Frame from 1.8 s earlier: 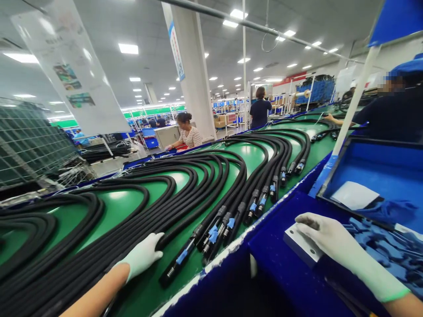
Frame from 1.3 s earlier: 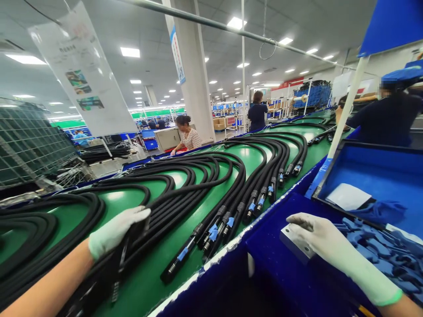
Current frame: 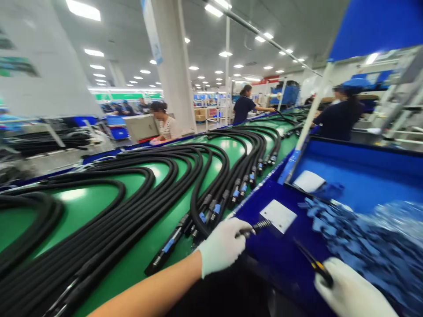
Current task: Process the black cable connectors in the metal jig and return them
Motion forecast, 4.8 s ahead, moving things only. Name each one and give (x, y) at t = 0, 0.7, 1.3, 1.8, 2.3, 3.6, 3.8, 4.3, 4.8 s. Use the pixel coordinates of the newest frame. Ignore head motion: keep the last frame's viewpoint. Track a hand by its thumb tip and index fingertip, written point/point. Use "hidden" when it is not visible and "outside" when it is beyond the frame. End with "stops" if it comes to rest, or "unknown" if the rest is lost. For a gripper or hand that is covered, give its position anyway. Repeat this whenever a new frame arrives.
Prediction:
black corrugated hose with connector: (202, 227) (236, 213) (239, 214) (243, 213) (254, 214) (230, 215) (252, 213) (282, 170) (288, 172)
yellow and black cutting pliers: (316, 264) (284, 239) (285, 248) (281, 244) hidden (328, 266) stops
left hand: (242, 237)/(252, 230) (268, 220)/(269, 214) (272, 225)/(271, 218) (284, 216)/(282, 213) (292, 216)/(284, 207) (282, 253)/(282, 243) (260, 223)/(260, 219) (286, 177)/(281, 174) (291, 181)/(285, 179)
right hand: (316, 274)/(325, 283) (294, 263)/(282, 260) (287, 262)/(283, 261) (283, 259)/(281, 247) unknown

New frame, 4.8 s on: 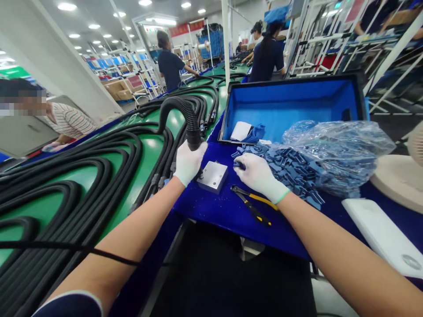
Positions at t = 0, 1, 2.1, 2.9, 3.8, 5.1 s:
black corrugated hose with connector: (193, 137) (184, 134) (119, 221) stops
black corrugated hose with connector: hidden hidden hidden (120, 229) (128, 213) (142, 202)
yellow and black cutting pliers: (252, 203) (252, 203) (252, 203) (252, 203) (205, 207) (215, 204)
small blue plastic clip: (238, 164) (198, 163) (101, 261) stops
right hand: (236, 168)/(234, 165) (198, 169)/(208, 170) (192, 183)/(195, 181) (211, 237)/(221, 232) (218, 228)/(195, 215) (230, 211)/(220, 211)

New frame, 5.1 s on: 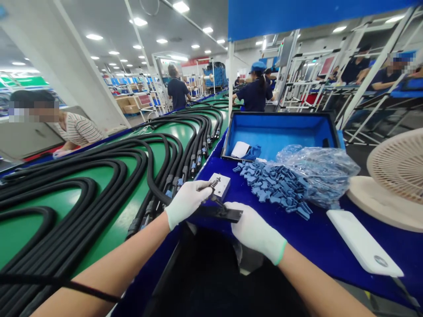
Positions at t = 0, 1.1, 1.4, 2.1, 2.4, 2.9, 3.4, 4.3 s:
black corrugated hose with connector: (164, 199) (155, 216) (162, 213) (155, 193) (172, 180) (193, 143) (203, 149) (136, 181)
yellow and black cutting pliers: (221, 206) (248, 207) stops
small blue plastic clip: hidden hidden hidden hidden (233, 171) (230, 165) (218, 168) (142, 207)
left hand: (211, 187)/(215, 183) (218, 211)/(226, 208) (216, 208)/(214, 190) (173, 194)/(175, 192) (186, 186)/(187, 184) (208, 150)/(206, 147) (213, 157)/(209, 158) (147, 177)/(138, 167)
right hand: (234, 213)/(225, 213) (222, 221)/(222, 202) (219, 212)/(222, 199) (233, 172)/(233, 172) (233, 169)/(235, 172) (229, 164)/(226, 162) (219, 170)/(219, 173) (206, 182)/(210, 186)

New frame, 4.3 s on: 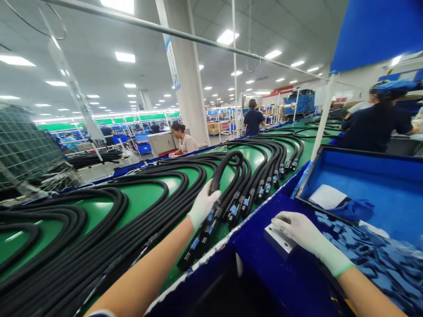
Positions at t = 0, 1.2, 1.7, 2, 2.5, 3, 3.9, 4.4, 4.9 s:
black corrugated hose with connector: (214, 192) (200, 223) stops
black corrugated hose with connector: hidden (179, 207) (188, 248) (192, 249) (209, 228) (216, 225) (226, 220) (229, 218) (247, 225)
yellow and black cutting pliers: (334, 291) (334, 291) (334, 291) (322, 286) (306, 279) (280, 260) (291, 273) (288, 269) outside
small blue plastic clip: (211, 216) (184, 242) hidden hidden hidden hidden hidden hidden hidden
left hand: (221, 192)/(216, 181) (180, 195)/(184, 196) (224, 280)/(230, 281) (234, 270)/(240, 261) (249, 237)/(257, 232) (262, 240)/(269, 238) (285, 239)/(288, 235) (290, 238)/(291, 231) (303, 269)/(317, 269)
right hand: (274, 221)/(277, 228) (207, 281)/(206, 238) unknown

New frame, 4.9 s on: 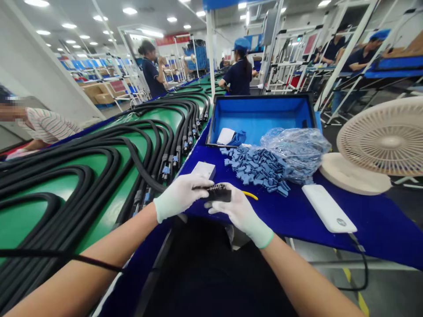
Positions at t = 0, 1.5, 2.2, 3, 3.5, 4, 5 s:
black corrugated hose with connector: (159, 188) (140, 165) (186, 138) (185, 138) (90, 219) (107, 238) hidden
black corrugated hose with connector: hidden hidden hidden hidden hidden outside (122, 230)
small blue plastic clip: hidden (227, 161) (231, 161) (192, 163) (83, 242) (88, 274) hidden
left hand: (208, 191)/(216, 185) (165, 163)/(165, 160) (198, 144)/(195, 144) (195, 147)/(195, 145) (102, 207)/(97, 198) (48, 300)/(51, 284) (168, 229)/(176, 222)
right hand: (213, 205)/(216, 189) (235, 165)/(233, 165) (229, 164)/(228, 160) (189, 166)/(199, 171) (195, 174)/(197, 175) (198, 176)/(198, 176) (199, 226)/(203, 221)

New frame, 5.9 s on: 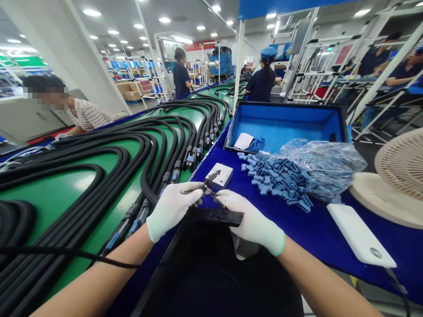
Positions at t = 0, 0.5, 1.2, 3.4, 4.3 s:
black corrugated hose with connector: (153, 199) (156, 200) (158, 196) (181, 157) (206, 136)
yellow and black cutting pliers: (220, 203) (221, 206) (229, 205) (250, 201) (250, 201)
left hand: (202, 190)/(206, 186) (212, 186)/(213, 176) (212, 181)/(213, 172) (196, 162)/(195, 159) (218, 145)/(216, 144)
right hand: (222, 216)/(211, 214) (221, 214)/(220, 210) (236, 212)/(226, 205) (234, 166)/(230, 157) (217, 163)/(222, 167)

